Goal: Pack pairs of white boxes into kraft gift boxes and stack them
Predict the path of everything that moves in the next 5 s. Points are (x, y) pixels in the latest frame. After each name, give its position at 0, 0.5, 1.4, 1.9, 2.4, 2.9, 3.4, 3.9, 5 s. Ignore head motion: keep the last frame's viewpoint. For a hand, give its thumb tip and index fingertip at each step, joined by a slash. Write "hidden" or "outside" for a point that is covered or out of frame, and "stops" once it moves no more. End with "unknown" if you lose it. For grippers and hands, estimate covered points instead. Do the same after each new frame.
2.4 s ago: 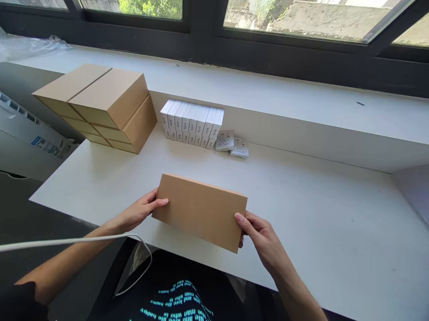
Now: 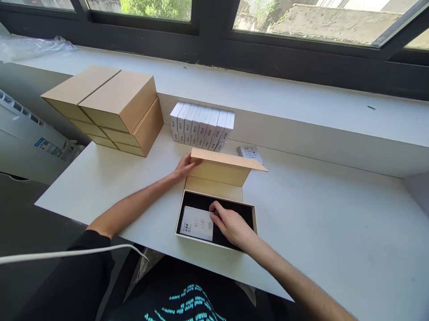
small white box: (197, 223) (192, 223) (234, 236) (234, 236) hidden hidden hidden hidden hidden
small white box: (250, 154) (250, 154) (250, 154) (263, 156) (239, 239) (236, 234) stops
small white box: (229, 125) (229, 125) (229, 125) (229, 125) (229, 125) (229, 125) (235, 125) (229, 182) (199, 222)
small white box: (221, 146) (221, 146) (221, 146) (221, 146) (221, 146) (221, 146) (221, 146) (221, 146) (247, 151)
right hand: (214, 214)/(210, 212) (193, 236)/(186, 225) (289, 157)/(269, 163) (267, 152)/(268, 152) (247, 223)/(243, 226) (246, 165)/(239, 168) (235, 132)/(235, 123) (240, 177)/(237, 173) (256, 146)/(257, 148)

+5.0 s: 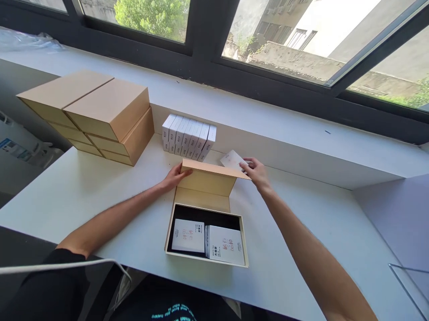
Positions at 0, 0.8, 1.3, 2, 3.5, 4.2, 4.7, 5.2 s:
kraft gift box with hinged lid: (207, 221) (203, 211) (202, 211) (206, 213) stops
small white box: (233, 162) (187, 237) (185, 236) (194, 244) (219, 270) (210, 256) (201, 246) (186, 249)
left hand: (193, 170)/(193, 165) (192, 169)/(191, 164) (191, 169)/(190, 162) (193, 259)/(203, 222) (196, 265)/(198, 241) (197, 263)/(199, 239) (192, 235)/(200, 223) (202, 239)/(202, 235)
right hand: (241, 158)/(241, 160) (203, 230)/(197, 221) (208, 238)/(198, 224) (214, 240)/(208, 240) (228, 253)/(220, 247) (219, 259)/(216, 255) (219, 271)/(218, 226) (218, 243)/(208, 236)

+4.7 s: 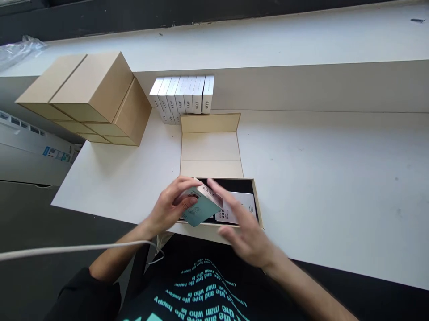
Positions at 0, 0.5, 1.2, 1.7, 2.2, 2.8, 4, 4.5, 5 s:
small white box: hidden hidden hidden (236, 221) (232, 192) (242, 205) (223, 219) (230, 224) (224, 230)
small white box: (236, 207) (236, 207) (229, 213) (280, 201) (288, 189) (288, 193) stops
small white box: (200, 204) (193, 210) (194, 217) stops
left hand: (193, 197)/(200, 183) (211, 201)/(212, 198) (216, 206)/(213, 206) (231, 232)/(223, 207) (220, 197)/(243, 177) (237, 213)/(248, 183) (210, 250)/(226, 226) (216, 253)/(221, 195) (215, 264)/(221, 196)
right hand: (220, 225)/(216, 183) (229, 203)/(218, 198) (218, 210)/(224, 203) (307, 189)/(288, 182) (300, 175)/(300, 171) (243, 210)/(249, 195) (242, 272)/(238, 213) (236, 246)/(243, 214) (225, 253)/(223, 213)

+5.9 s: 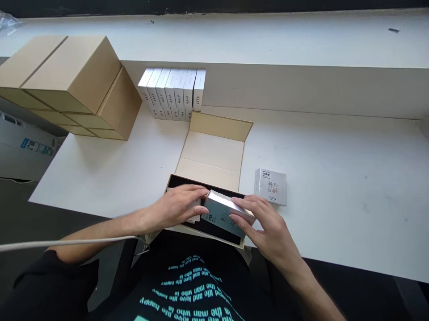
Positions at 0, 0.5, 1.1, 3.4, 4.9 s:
kraft gift box with hinged lid: (210, 181) (210, 181) (210, 181) (210, 181) outside
small white box: (227, 215) (216, 220) hidden hidden hidden
small white box: (271, 186) (271, 186) (214, 221) hidden hidden
left hand: (206, 209)/(210, 196) (201, 227)/(202, 215) (192, 226)/(199, 208) (164, 212)/(153, 168) (3, 43)/outside
right hand: (232, 214)/(228, 200) (264, 187)/(274, 175) (222, 239)/(214, 227) (336, 206)/(289, 200) unknown

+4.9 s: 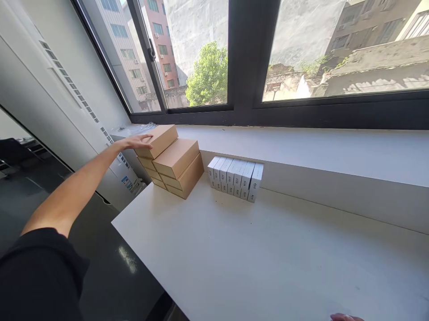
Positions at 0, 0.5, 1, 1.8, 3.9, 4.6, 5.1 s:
kraft gift box with hinged lid: (156, 140) (157, 142) (162, 149) (162, 149) (197, 176) (151, 142) (153, 142)
left hand: (153, 147)/(152, 136) (153, 149)/(149, 136) (200, 233)/(208, 224) (217, 260)/(225, 253) (169, 184)/(143, 167) (144, 152)/(126, 146) (162, 183)/(159, 172)

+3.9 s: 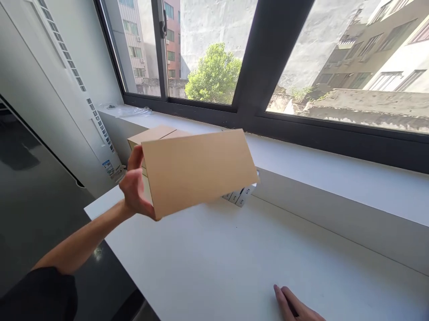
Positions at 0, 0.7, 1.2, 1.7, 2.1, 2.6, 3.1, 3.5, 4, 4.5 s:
kraft gift box with hinged lid: (198, 171) (148, 125) stops
kraft gift box with hinged lid: (173, 150) (173, 150) (173, 150) (175, 152) (248, 285) outside (246, 308) (248, 308) (251, 315) outside
left hand: (167, 175)/(140, 150) (139, 134)/(118, 123) (156, 172)/(153, 160) (163, 182)/(154, 164) (194, 316)/(202, 271) (206, 284)/(204, 272) (218, 234)/(221, 238) (197, 244)/(203, 244) outside/(241, 301) (197, 310)/(245, 269)

